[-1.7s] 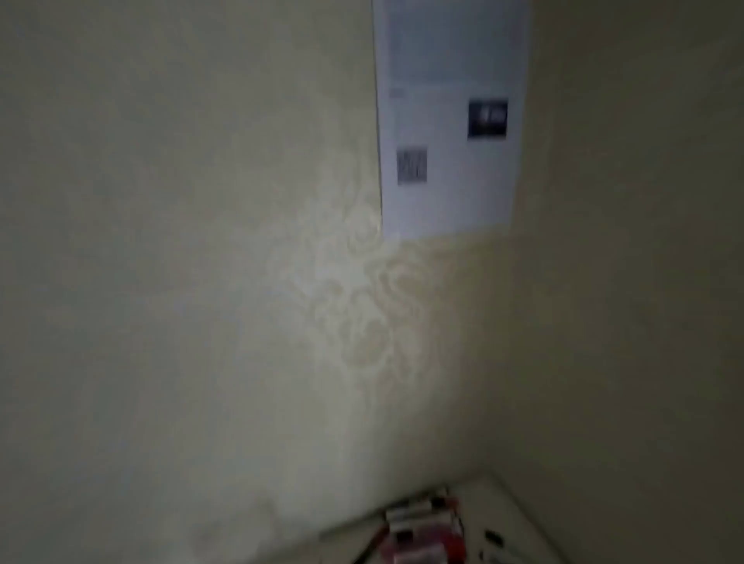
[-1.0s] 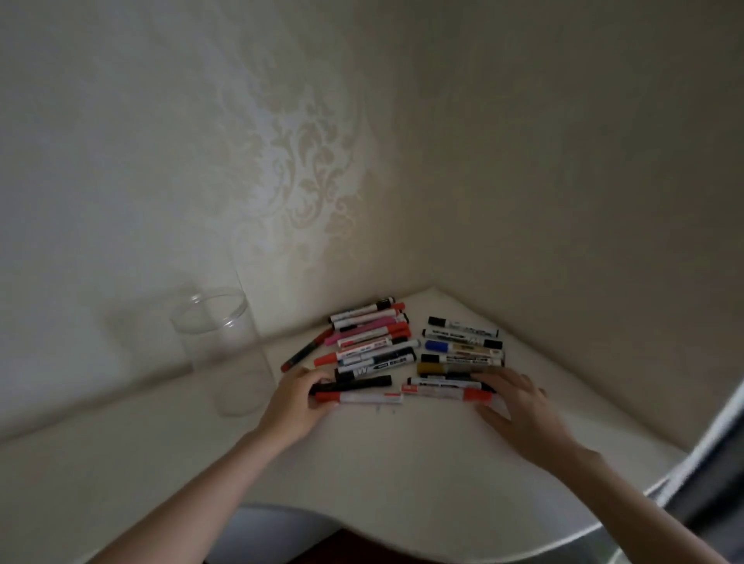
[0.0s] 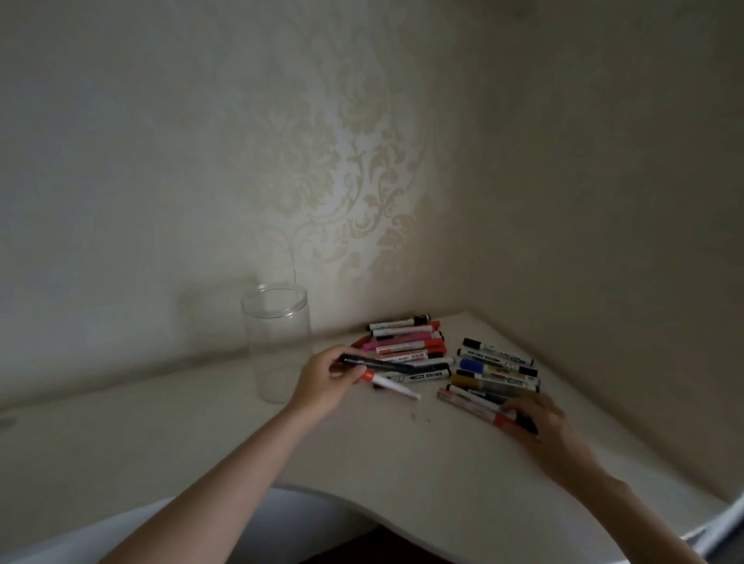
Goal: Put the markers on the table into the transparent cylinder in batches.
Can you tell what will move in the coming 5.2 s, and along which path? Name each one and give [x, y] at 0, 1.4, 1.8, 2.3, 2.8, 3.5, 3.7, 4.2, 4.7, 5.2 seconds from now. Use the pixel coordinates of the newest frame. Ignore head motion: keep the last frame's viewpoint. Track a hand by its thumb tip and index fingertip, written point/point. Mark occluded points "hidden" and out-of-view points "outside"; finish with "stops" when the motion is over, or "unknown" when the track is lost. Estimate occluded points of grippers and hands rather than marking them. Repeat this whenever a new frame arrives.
black pen and red-capped marker pair: [379, 373] [260, 347] [271, 352] stops
red-capped and black-capped marker pair: [484, 409] [292, 312] [286, 356] stops
white marker with red cap: [393, 359] [393, 359] [393, 359] [393, 359] [401, 363] [402, 369] [399, 368] [330, 255] [233, 274] [280, 361]
yellow marker and black pen pair: [487, 387] [487, 387] [487, 387] [487, 387] [503, 393] [504, 391] [500, 390] [445, 316] [304, 250] [285, 331]
left hand: [358, 370]/[364, 360] [251, 297]/[253, 285] [302, 297]/[307, 291] [387, 383]/[384, 354] [389, 386]/[392, 360] [391, 393]/[402, 368] [380, 379]/[387, 365] [301, 258]/[300, 252] [212, 256]/[207, 250] [259, 288]/[261, 284]
right hand: [503, 429]/[503, 417] [283, 284]/[291, 278] [364, 285]/[364, 281] [520, 411]/[521, 385] [520, 413]/[525, 400] [523, 405]/[519, 387] [518, 396]/[514, 386] [465, 315]/[465, 313] [326, 234]/[329, 228] [281, 289]/[298, 278]

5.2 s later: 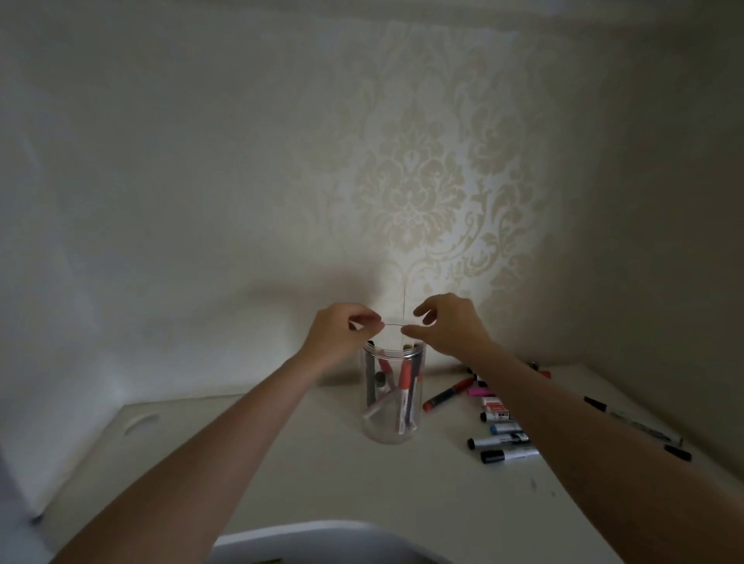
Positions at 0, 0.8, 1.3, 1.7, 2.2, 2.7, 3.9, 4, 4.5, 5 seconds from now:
pair of black-and-white markers: [509, 448] [517, 443] [518, 413] [437, 279] [375, 331] [397, 368] [395, 364] [395, 364] hidden hidden
white marker with black cap: hidden [624, 449] [634, 440] [548, 306] [420, 332] [410, 372] hidden hidden hidden hidden
black-capped and light-blue marker pair: [520, 425] [520, 425] [520, 425] [520, 425] [520, 425] [520, 425] [531, 450] [531, 450] [500, 344] [365, 318]
white marker with blue cap: [636, 443] [636, 443] [636, 443] [636, 443] [636, 443] [636, 443] [632, 445] [634, 447] [616, 375] [442, 316]
left hand: [380, 324]/[379, 319] [502, 457]/[503, 437] [496, 404]/[512, 397] [406, 269]/[418, 255] [363, 306]/[373, 299] [405, 333]/[400, 320] [506, 458]/[508, 437] [508, 454]/[508, 436] [467, 330]/[476, 324] [341, 298]/[350, 293]
right hand: [401, 327]/[415, 316] [624, 466]/[626, 441] [654, 443]/[654, 438] [576, 289]/[586, 280] [427, 312]/[431, 301] [491, 343]/[478, 333] [660, 473]/[657, 455] [666, 480]/[665, 465] [628, 375]/[630, 368] [458, 296]/[464, 279]

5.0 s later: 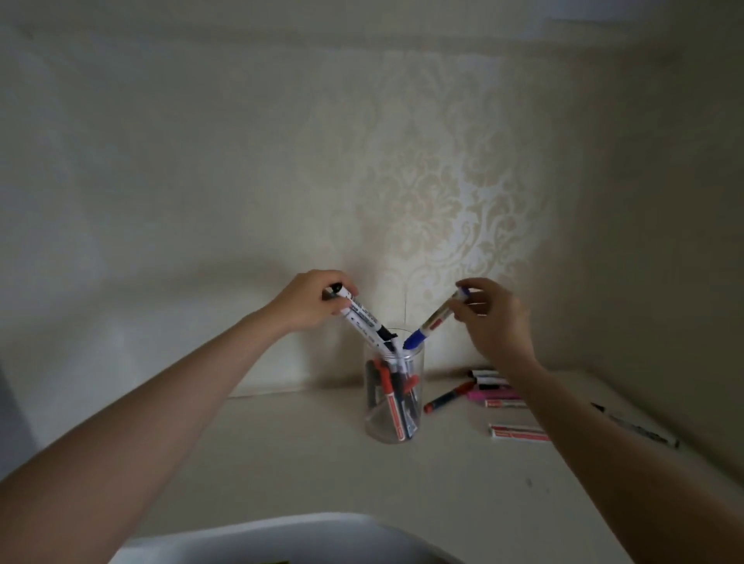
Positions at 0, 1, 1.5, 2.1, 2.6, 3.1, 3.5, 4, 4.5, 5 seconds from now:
black-capped and light-blue marker pair: [366, 322] [386, 363] [384, 361] [384, 361] hidden hidden hidden hidden hidden hidden
white marker with blue cap: [437, 319] [413, 398] stops
white marker with red cap: [527, 436] [527, 436] [539, 457] [532, 461] [495, 359] [373, 342] [381, 374] hidden hidden hidden
white marker with red cap: [524, 428] [524, 428] [537, 441] [547, 455] [598, 393] [418, 328] [405, 363] hidden hidden hidden
pink marker: [498, 394] [498, 394] [498, 394] [498, 394] [498, 394] [498, 394] [498, 394] [498, 394] [498, 394] [510, 410]
left hand: [344, 303]/[353, 298] [385, 331]/[384, 326] [504, 417]/[501, 400] [508, 451]/[508, 434] [469, 331]/[472, 314] [369, 312]/[365, 302] [384, 330]/[375, 338] [481, 345]/[486, 341] [492, 411]/[493, 397] [498, 412]/[499, 409]
right hand: [453, 301]/[459, 284] [501, 375]/[498, 373] [559, 464]/[552, 442] [563, 463]/[562, 462] [575, 380]/[578, 381] [429, 296]/[432, 286] [403, 327]/[413, 332] [598, 432]/[605, 413] [641, 455]/[641, 452] [642, 452]/[639, 438]

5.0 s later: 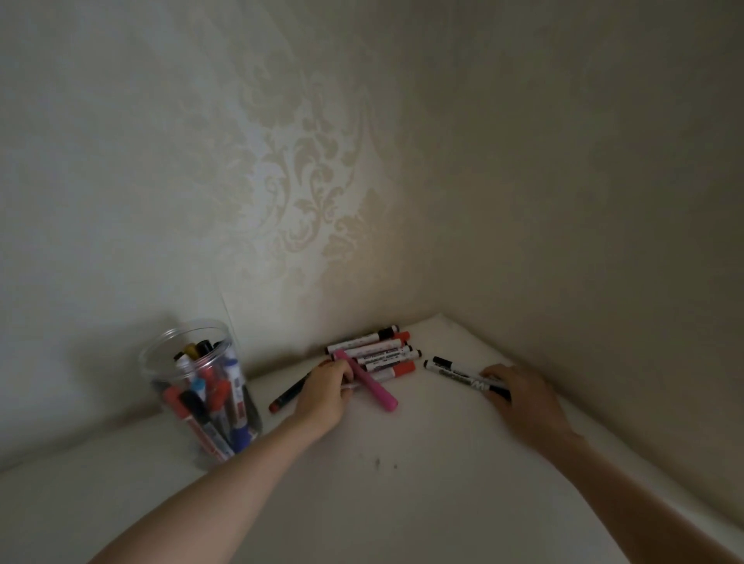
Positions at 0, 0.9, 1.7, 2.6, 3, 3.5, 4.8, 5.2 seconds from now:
white marker with red cap: [379, 376] [272, 291] [179, 357] [191, 378] hidden hidden hidden hidden
pair of white markers with black caps: [467, 377] [457, 384] [202, 322] [190, 343] [193, 375] hidden hidden hidden
black marker with red ends: [294, 391] [294, 391] [294, 391] [294, 391] [294, 391] hidden [138, 319] [108, 333]
pink marker: [366, 380] [482, 455] [482, 455] [482, 455] [482, 455] [482, 455] [276, 314] [208, 287]
left hand: [353, 387]/[353, 383] [220, 277]/[224, 271] [139, 319]/[158, 305] [188, 343]/[178, 324] [185, 338]/[178, 342] [298, 381]/[308, 368] [104, 296]/[101, 287] [104, 299]/[85, 295]
right hand: [484, 389]/[481, 376] [477, 394]/[472, 377] [209, 300]/[215, 294] [180, 308]/[200, 309] [184, 330]/[198, 328] [421, 411]/[453, 386] [287, 295]/[300, 282] [210, 262]/[226, 231]

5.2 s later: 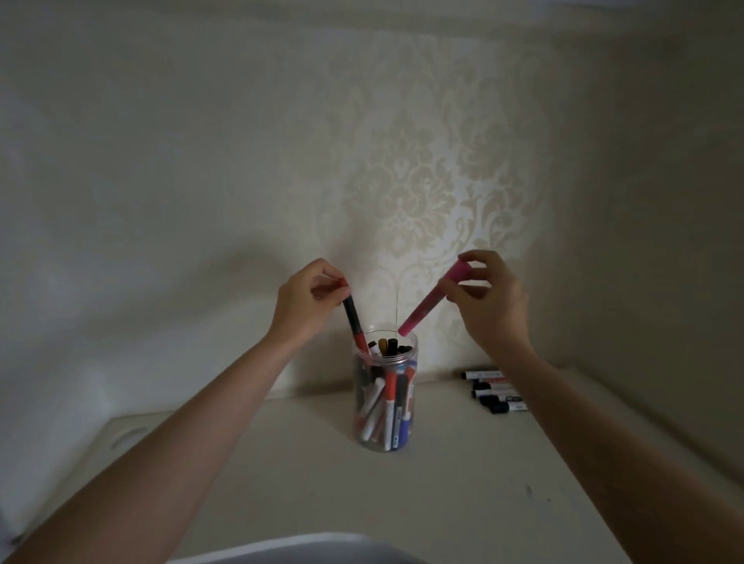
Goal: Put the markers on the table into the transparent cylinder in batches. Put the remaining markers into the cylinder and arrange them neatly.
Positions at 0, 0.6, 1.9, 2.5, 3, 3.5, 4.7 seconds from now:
transparent plastic cylinder: [385, 391] [385, 391] [394, 392] [447, 414] [449, 409] [447, 408] [433, 391]
black marker with red ends: [353, 319] [370, 365] hidden hidden hidden hidden hidden
pink marker: [434, 299] [384, 328] [385, 367] [446, 387] [439, 388] hidden [427, 409]
left hand: [346, 293]/[342, 288] [374, 321]/[366, 336] [393, 380]/[377, 365] [470, 374]/[465, 367] [472, 363]/[448, 375] [450, 338]/[441, 365] [440, 434]/[436, 358]
right hand: [444, 280]/[458, 258] [383, 305]/[383, 295] [455, 401]/[468, 370] [441, 435]/[461, 384] [446, 430]/[458, 377] [452, 431]/[460, 379] [430, 385]/[438, 369]

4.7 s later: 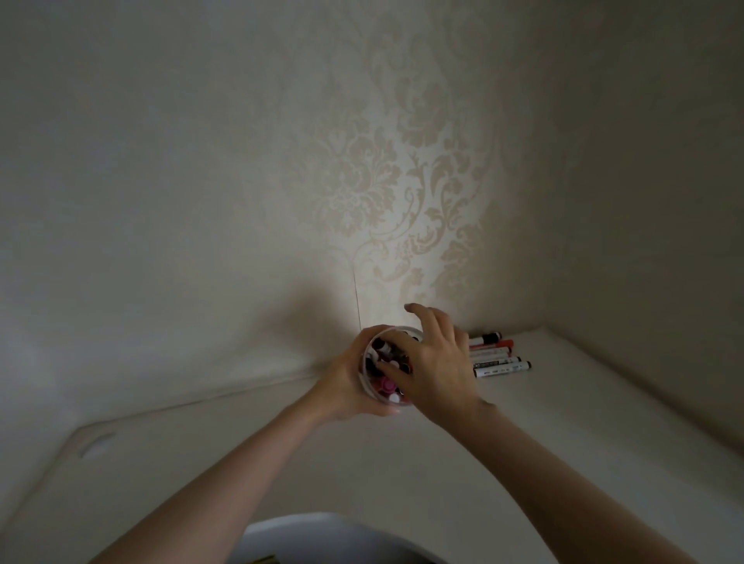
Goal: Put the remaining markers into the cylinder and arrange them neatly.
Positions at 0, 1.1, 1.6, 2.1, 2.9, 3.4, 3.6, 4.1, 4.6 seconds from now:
transparent plastic cylinder: [393, 366] [403, 362] [397, 366] [396, 367] [399, 364] [401, 357] [406, 359] [396, 355] [400, 356]
pink marker: [385, 385] [389, 368] [373, 368] [371, 367] [373, 365] [376, 362] [382, 362] [372, 362] [376, 363]
pair of white markers with black caps: [498, 367] [498, 367] [490, 373] [485, 376] [492, 394] [441, 340] [418, 337] [409, 340] [412, 342]
white marker with red label: hidden hidden hidden [489, 371] [489, 371] [489, 371] [489, 371] [489, 371] [509, 337]
left hand: [398, 408]/[392, 333] [412, 408]/[411, 323] [400, 410]/[399, 329] [394, 411]/[397, 329] [400, 408]/[399, 327] [409, 400]/[396, 320] [414, 400]/[404, 324] [405, 398]/[392, 320] [406, 401]/[397, 322]
right hand: [383, 361]/[391, 345] [395, 359]/[389, 344] [441, 340]/[428, 330] [503, 383]/[505, 354] [523, 410]/[515, 393] [493, 370]/[460, 330] [458, 360]/[435, 313] [504, 398]/[500, 366] [524, 338]/[536, 329]

